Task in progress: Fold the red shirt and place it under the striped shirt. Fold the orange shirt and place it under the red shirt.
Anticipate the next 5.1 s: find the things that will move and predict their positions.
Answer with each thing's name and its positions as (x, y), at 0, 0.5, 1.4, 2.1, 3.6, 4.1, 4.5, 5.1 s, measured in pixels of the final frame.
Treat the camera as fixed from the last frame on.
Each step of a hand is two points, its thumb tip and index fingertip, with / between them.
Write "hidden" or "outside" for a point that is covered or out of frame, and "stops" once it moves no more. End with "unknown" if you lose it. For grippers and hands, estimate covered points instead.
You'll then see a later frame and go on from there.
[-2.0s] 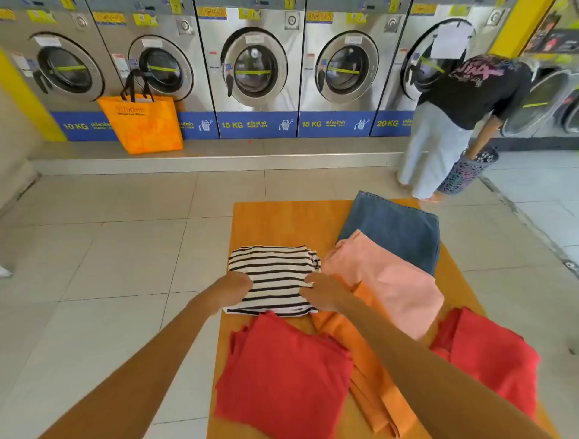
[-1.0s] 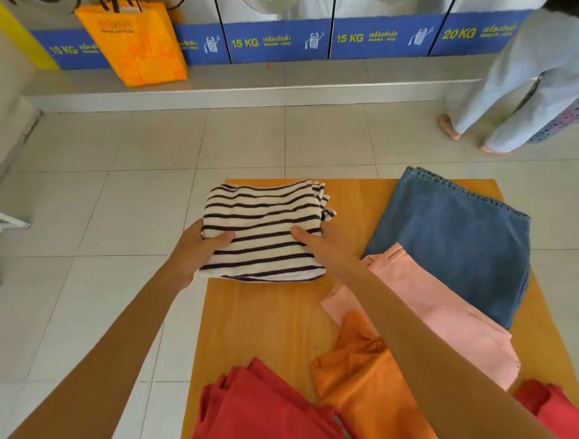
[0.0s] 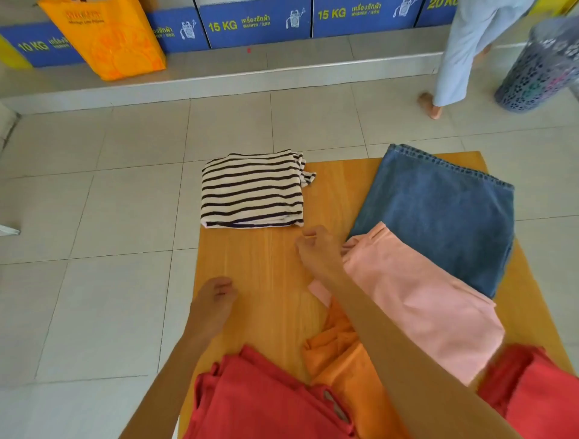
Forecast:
red shirt: (267, 400) (271, 422) (269, 437) (257, 274) (248, 273) stops
orange shirt: (348, 376) (348, 376) (348, 376) (348, 376) (333, 412) (293, 406) (281, 403) (255, 338)
left hand: (235, 289)/(233, 279) (241, 395)/(214, 368) (241, 425)/(231, 402) (224, 256)/(208, 255) (296, 425)/(287, 388) (267, 424)/(239, 394) (262, 405)/(243, 378) (210, 331)/(197, 321)
right hand: (300, 237)/(301, 235) (322, 405)/(318, 411) (305, 431)/(312, 417) (292, 244)/(302, 239) outside/(394, 436) (327, 425)/(344, 427) (319, 383)/(311, 401) (287, 308)/(296, 309)

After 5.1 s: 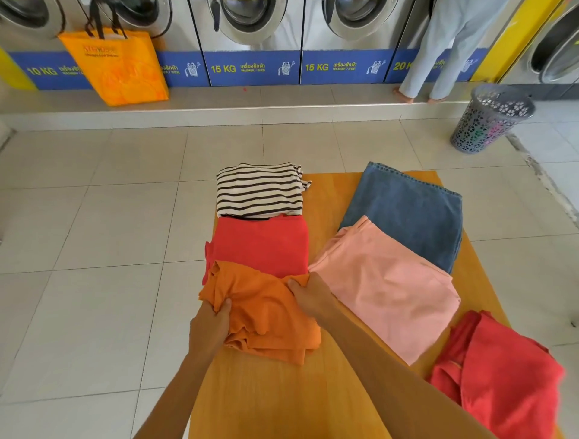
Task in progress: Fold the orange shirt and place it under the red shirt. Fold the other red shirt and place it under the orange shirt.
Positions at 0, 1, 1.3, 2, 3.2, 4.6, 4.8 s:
orange shirt: (262, 310) (255, 321) (256, 328) (255, 333) (248, 320) stops
red collared shirt: (499, 376) (499, 376) (499, 376) (499, 376) (499, 376) (343, 393) (297, 393)
left hand: (228, 296)/(214, 293) (246, 337)/(242, 317) (233, 356)/(234, 354) (220, 363)/(226, 354) (471, 358)/(446, 346) (332, 409)/(334, 389) (274, 404)/(279, 392)
right hand: (293, 277)/(300, 280) (279, 354)/(271, 325) (301, 373)/(290, 337) (312, 379)/(302, 346) (506, 381)/(507, 360) (368, 362)/(378, 351) (315, 358)/(327, 344)

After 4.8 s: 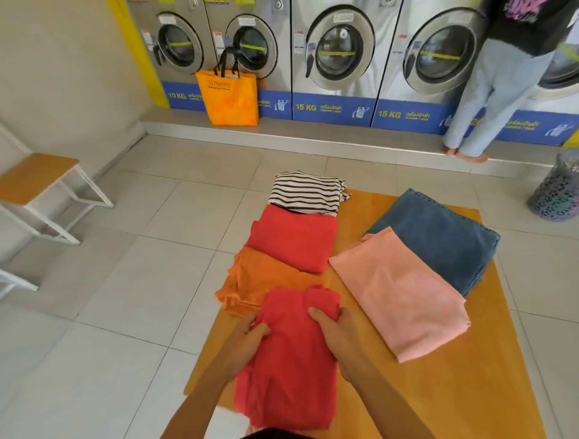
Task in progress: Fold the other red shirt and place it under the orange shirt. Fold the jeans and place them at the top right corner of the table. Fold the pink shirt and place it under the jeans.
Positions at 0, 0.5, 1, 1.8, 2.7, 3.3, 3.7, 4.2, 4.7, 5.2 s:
red collared shirt: (292, 356) (261, 351) (256, 350) (253, 351) (250, 339) (258, 318) stops
blue jeans: (441, 237) (441, 237) (441, 237) (441, 237) (441, 237) (441, 237) (438, 234) (425, 230) (374, 204) (372, 206)
left hand: (270, 329)/(275, 322) (236, 333)/(240, 326) (224, 335)/(221, 314) (255, 346)/(253, 317) (294, 298)/(299, 287) (364, 253)/(368, 249) (386, 217)/(383, 219) (399, 217)/(390, 216) (356, 212)/(342, 196) (384, 260)/(367, 249)
right hand: (310, 307)/(325, 309) (276, 320)/(301, 303) (266, 322)/(283, 312) (264, 322)/(286, 307) (315, 313)/(320, 313) (456, 312)/(448, 317) (471, 267)/(470, 279) (450, 230)/(451, 236) (402, 210)/(408, 213) (454, 307)/(466, 313)

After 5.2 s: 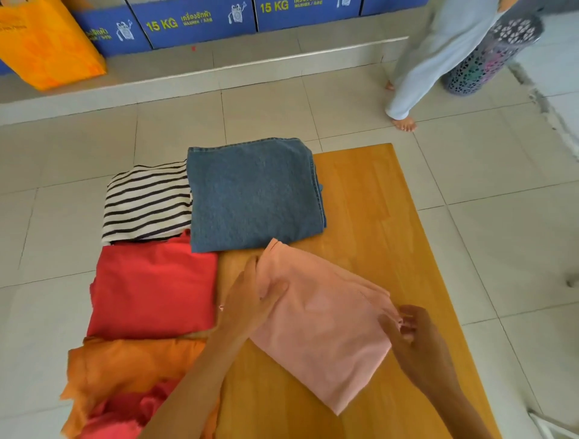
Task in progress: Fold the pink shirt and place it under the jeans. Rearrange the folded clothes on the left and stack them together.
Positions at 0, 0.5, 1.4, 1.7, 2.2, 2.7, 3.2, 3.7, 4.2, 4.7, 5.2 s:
pink shirt: (318, 319) (306, 326) (281, 290) (283, 291) (287, 294) stops
left hand: (286, 279)/(265, 262) (252, 300)/(254, 322) (279, 309)/(257, 279) (272, 312)/(258, 277) (208, 401)/(212, 370) outside outside (84, 416)/(100, 393) (92, 373)/(103, 346) (104, 323)/(98, 314) (124, 295)/(125, 293)
right hand: (382, 318)/(397, 312) (359, 298)/(366, 299) (334, 255)/(341, 261) (334, 258)/(342, 261) (335, 325)/(340, 302) (171, 438)/(170, 423) outside (161, 389)/(151, 385) (185, 362)/(187, 344) (170, 326)/(184, 317) (171, 273)/(212, 258)

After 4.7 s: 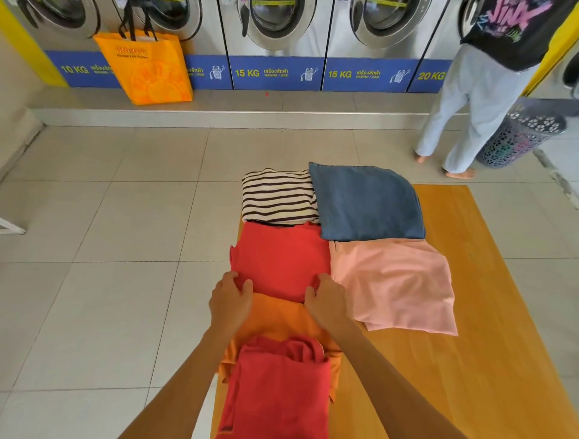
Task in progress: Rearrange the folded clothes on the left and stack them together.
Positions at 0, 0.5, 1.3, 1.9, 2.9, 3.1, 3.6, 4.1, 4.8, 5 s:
red shirt: (281, 260) (282, 263) (283, 178) (282, 191) (279, 221) stops
orange shirt: (279, 321) (279, 321) (279, 321) (279, 321) (278, 310) (274, 275) (283, 167) (284, 182) (284, 189) (284, 189)
red collared shirt: (277, 389) (277, 389) (277, 389) (277, 389) (277, 389) (277, 389) (277, 389) (277, 389) (268, 412) (269, 418)
left hand: (249, 279)/(238, 273) (263, 261)/(249, 264) (254, 174)/(252, 179) (234, 233)/(233, 226) (248, 308)/(234, 304) (239, 268)/(229, 263) (252, 149)/(245, 154) (245, 189)/(233, 190) (252, 368)/(237, 352) (258, 386)/(232, 366)
right hand: (310, 288)/(314, 285) (302, 250)/(332, 245) (307, 164)/(328, 151) (320, 198)/(329, 183) (325, 312)/(320, 313) (327, 260)/(321, 261) (329, 160)/(327, 170) (329, 185)/(330, 188) (303, 346)/(310, 340) (286, 372)/(306, 337)

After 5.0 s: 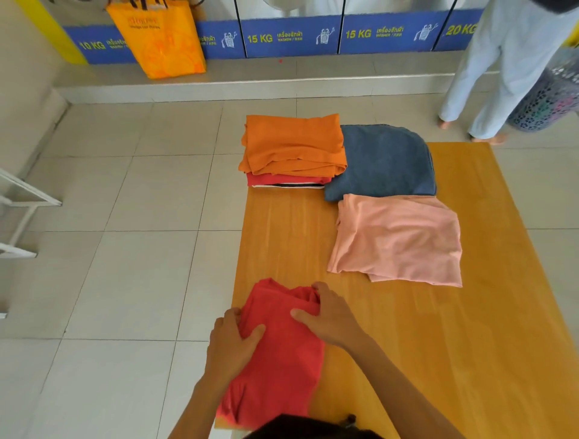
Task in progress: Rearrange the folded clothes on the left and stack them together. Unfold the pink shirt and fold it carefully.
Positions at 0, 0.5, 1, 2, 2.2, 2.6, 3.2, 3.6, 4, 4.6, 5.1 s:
red collared shirt: (276, 353) (286, 346) (290, 342) (285, 253) (285, 190) (288, 134) (290, 133) stops
pink shirt: (397, 239) (397, 239) (397, 239) (397, 239) (397, 239) (397, 239) (397, 239) (397, 239) (393, 239) (307, 290) (293, 302)
left hand: (265, 324)/(242, 309) (272, 305)/(274, 292) (252, 338)/(221, 331) (238, 239)/(227, 229) (236, 173)/(235, 167) (247, 115)/(238, 101) (270, 156)/(265, 134) (333, 218)/(325, 232) (356, 230)/(343, 234) (266, 284)/(256, 292) (251, 297)/(243, 301)
right hand: (290, 311)/(311, 285) (303, 302)/(313, 297) (329, 297)/(326, 300) (326, 217)/(323, 219) (330, 160)/(328, 171) (326, 114)/(324, 124) (337, 129)/(344, 133) (441, 216)/(455, 217) (441, 252)/(442, 262) (348, 290)/(358, 283) (337, 288)/(357, 256)

